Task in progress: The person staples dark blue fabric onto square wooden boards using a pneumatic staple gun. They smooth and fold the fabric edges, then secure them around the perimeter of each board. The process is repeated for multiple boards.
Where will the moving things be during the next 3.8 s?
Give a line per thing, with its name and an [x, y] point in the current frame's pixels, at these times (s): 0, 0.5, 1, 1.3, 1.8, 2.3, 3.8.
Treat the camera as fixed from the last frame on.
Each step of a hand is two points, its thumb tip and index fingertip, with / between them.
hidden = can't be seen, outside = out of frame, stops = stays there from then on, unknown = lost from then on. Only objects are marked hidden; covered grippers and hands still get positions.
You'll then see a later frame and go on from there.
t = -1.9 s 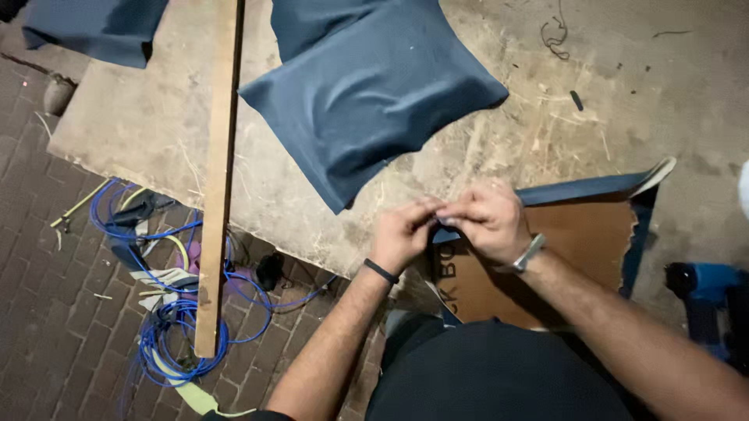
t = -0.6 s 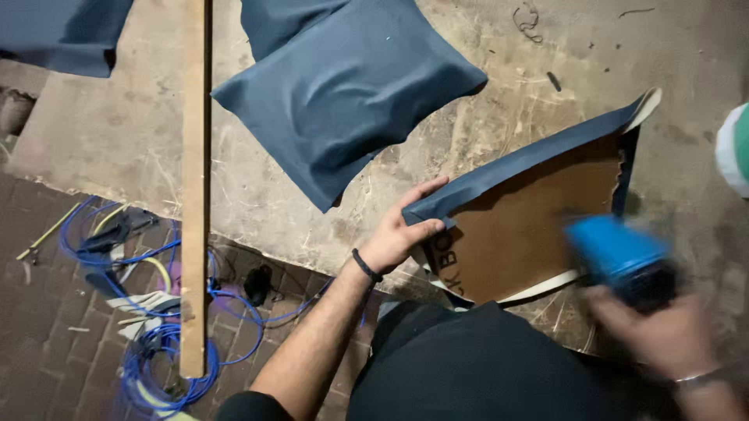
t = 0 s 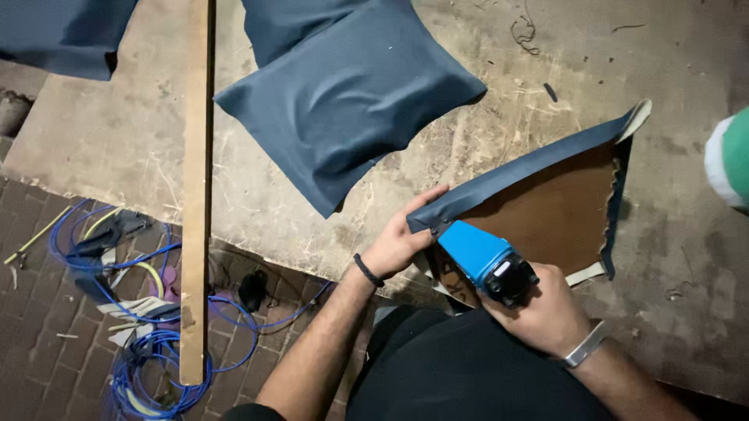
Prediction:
wooden board with blue fabric cover: [532, 216] [501, 224] [523, 228] [512, 202] [510, 206] [519, 201] [520, 211]
blue pneumatic staple gun: [489, 264] [633, 264] [638, 262] [638, 262] [638, 262] [638, 262] [641, 160]
left hand: [436, 235]/[448, 187] [432, 186]/[456, 197] [607, 111]/[615, 127] [574, 100]/[606, 111] [540, 117]/[560, 122] [558, 99]/[574, 121] [565, 147]/[565, 127]
right hand: [483, 297]/[495, 286] [599, 273]/[642, 248] [615, 144]/[638, 124] [571, 120]/[583, 117] [551, 127]/[564, 117] [555, 114]/[561, 115] [614, 191]/[618, 183]

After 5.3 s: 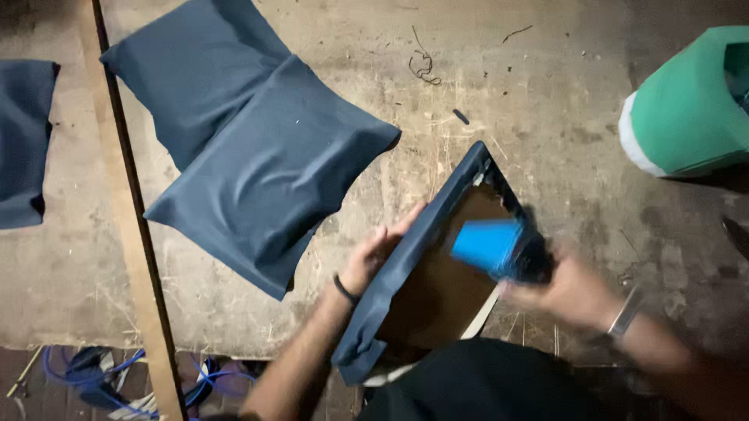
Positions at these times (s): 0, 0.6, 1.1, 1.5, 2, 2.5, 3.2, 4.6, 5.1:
wooden board with blue fabric cover: [433, 271] [425, 288] [422, 286] [427, 275] [423, 282] [416, 291] [413, 281] [460, 287] [444, 276]
blue pneumatic staple gun: [503, 251] [512, 240] [473, 272] [463, 323] [463, 288] [440, 338] [464, 308] [582, 290] [582, 290]
left hand: [400, 226]/[430, 196] [416, 271]/[418, 209] [410, 294]/[406, 217] [382, 301]/[384, 251] [396, 316]/[387, 249] [361, 352]/[359, 292] [360, 363]/[339, 299] [337, 300]/[368, 293] [353, 310]/[368, 287]
right hand: [502, 291]/[519, 282] [499, 279]/[503, 250] [471, 315]/[484, 292] [460, 358]/[478, 347] [460, 333]/[472, 300] [435, 380]/[444, 347] [464, 349]/[482, 327] [449, 266]/[424, 230] [344, 308]/[333, 300]

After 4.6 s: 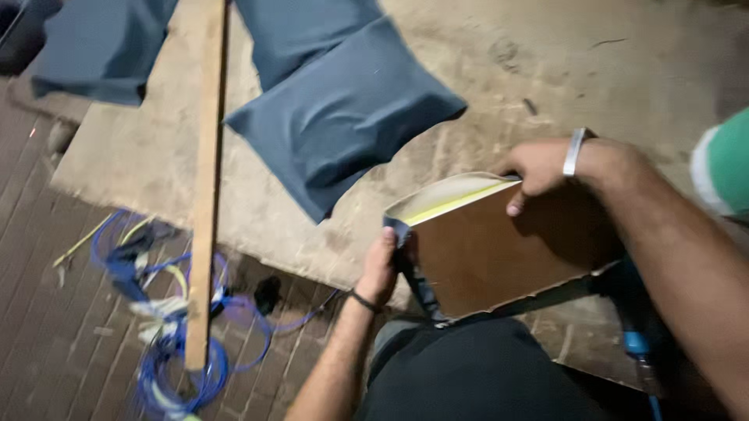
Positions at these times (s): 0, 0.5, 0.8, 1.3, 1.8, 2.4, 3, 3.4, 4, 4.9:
wooden board with blue fabric cover: [503, 246] [497, 220] [489, 213] [481, 207] [476, 216] [483, 223] [489, 212] [489, 210] [486, 220] [574, 240]
blue pneumatic staple gun: [632, 306] [632, 306] [632, 306] [632, 306] [629, 282] [634, 286] [439, 262] [431, 258] [615, 282] outside
left hand: [384, 231]/[410, 238] [399, 238]/[416, 227] [403, 229]/[406, 215] [391, 231]/[396, 199] [393, 230]/[399, 206] [406, 230]/[410, 203] [406, 237]/[412, 196] [407, 235]/[409, 195] [428, 181]/[447, 195] [625, 147]/[639, 159]
right hand: [502, 216]/[484, 183] [399, 222]/[391, 213] [398, 214]/[391, 208] [403, 227]/[390, 220] [572, 278]/[613, 262] [609, 295]/[649, 296] [436, 292]/[453, 280] [433, 290]/[445, 262] [596, 298]/[634, 273] [655, 159]/[664, 159]

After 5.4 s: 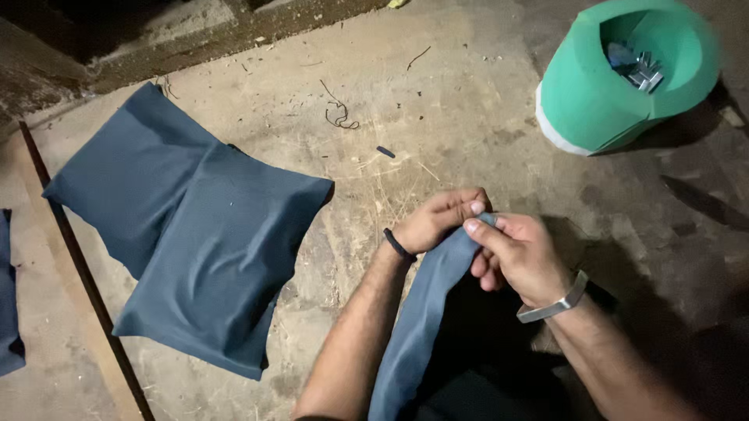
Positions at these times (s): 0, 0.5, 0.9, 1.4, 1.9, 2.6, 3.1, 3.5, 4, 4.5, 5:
wooden board with blue fabric cover: [456, 322] [409, 296] [387, 290] [388, 294] [383, 298] [389, 298] [390, 296] [378, 284] stops
blue pneumatic staple gun: [575, 293] [575, 293] [528, 278] [485, 240] [441, 214] [461, 245] [436, 243] [474, 253] [563, 261] [722, 257] [746, 219]
left hand: [477, 206]/[475, 223] [429, 208]/[422, 193] [390, 211]/[378, 197] [393, 211]/[382, 195] [391, 229]/[384, 199] [387, 251]/[377, 203] [393, 257]/[382, 200] [352, 235]/[332, 203] [500, 277]/[490, 216] [628, 312]/[620, 257] [622, 247]/[619, 256]
right hand: [472, 226]/[475, 248] [432, 219]/[424, 221] [518, 300]/[553, 253] [483, 261]/[485, 250] [450, 238]/[451, 229] [467, 261]/[469, 242] [456, 258]/[462, 248] [476, 255]/[460, 242] [552, 262]/[520, 240] [676, 265]/[655, 267] [646, 242]/[632, 252]

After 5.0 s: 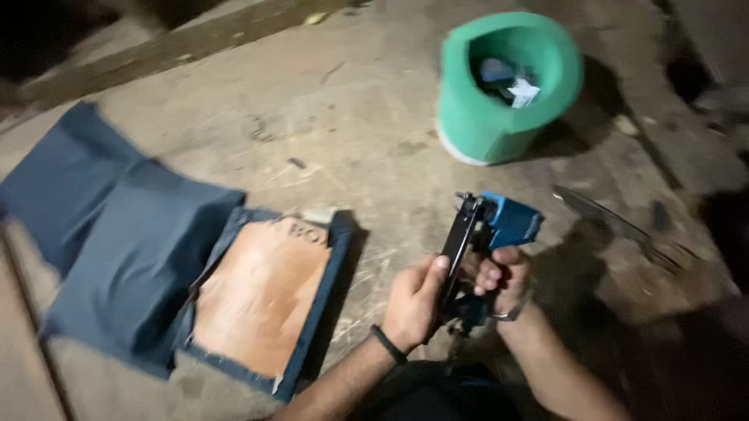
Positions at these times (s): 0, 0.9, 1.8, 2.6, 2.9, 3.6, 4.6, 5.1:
wooden board with blue fabric cover: [263, 298] [282, 288] [284, 294] [277, 290] [258, 294] [271, 296] [257, 299] [264, 298]
blue pneumatic staple gun: [486, 246] [332, 291] [321, 242] [293, 264] [296, 319] [287, 285] [254, 356] [318, 328]
left hand: [441, 264]/[451, 272] [202, 307]/[209, 298] [248, 281]/[241, 230] [248, 291]/[233, 227] [160, 323]/[211, 275] [221, 333]/[213, 277] [152, 348]/[202, 310] [161, 331]/[212, 304]
right hand: [505, 256]/[492, 266] [332, 323]/[351, 308] [329, 275]/[342, 254] [305, 299]/[319, 274] [310, 349]/[325, 322] [304, 322]/[316, 291] [263, 392]/[282, 372] [323, 361]/[341, 330]

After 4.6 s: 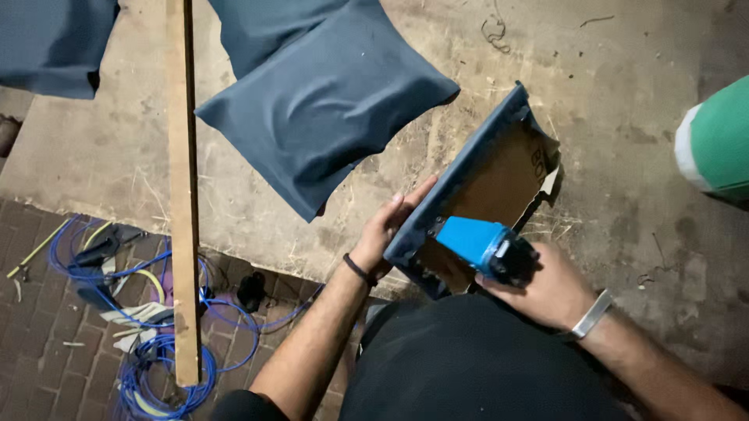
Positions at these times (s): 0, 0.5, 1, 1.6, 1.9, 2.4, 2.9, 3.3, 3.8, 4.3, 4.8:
wooden board with blue fabric cover: [477, 199] [473, 201] [493, 193] [483, 210] [475, 195] [492, 177] [485, 186] [452, 192] [457, 196] [449, 189] [447, 198]
blue pneumatic staple gun: [486, 249] [522, 252] [611, 267] [611, 267] [611, 267] [611, 267] [611, 267] [611, 267] [587, 273] [536, 137] [521, 126]
left hand: [401, 195]/[437, 182] [406, 183]/[432, 181] [422, 257]/[428, 244] [494, 68]/[541, 88] [493, 71]/[528, 81] [502, 66]/[521, 69] [507, 96]/[517, 81] [459, 104]/[457, 99] [455, 109]/[430, 96] [458, 114]/[429, 95] [455, 126]/[431, 95]
right hand: [478, 285]/[493, 275] [514, 284]/[528, 265] [599, 237]/[615, 215] [526, 159]/[537, 123] [495, 117]/[513, 110] [501, 132]/[519, 110] [513, 103]/[504, 105] [484, 130]/[475, 135] [564, 296]/[616, 266] [517, 169]/[523, 157] [507, 157]/[513, 140]

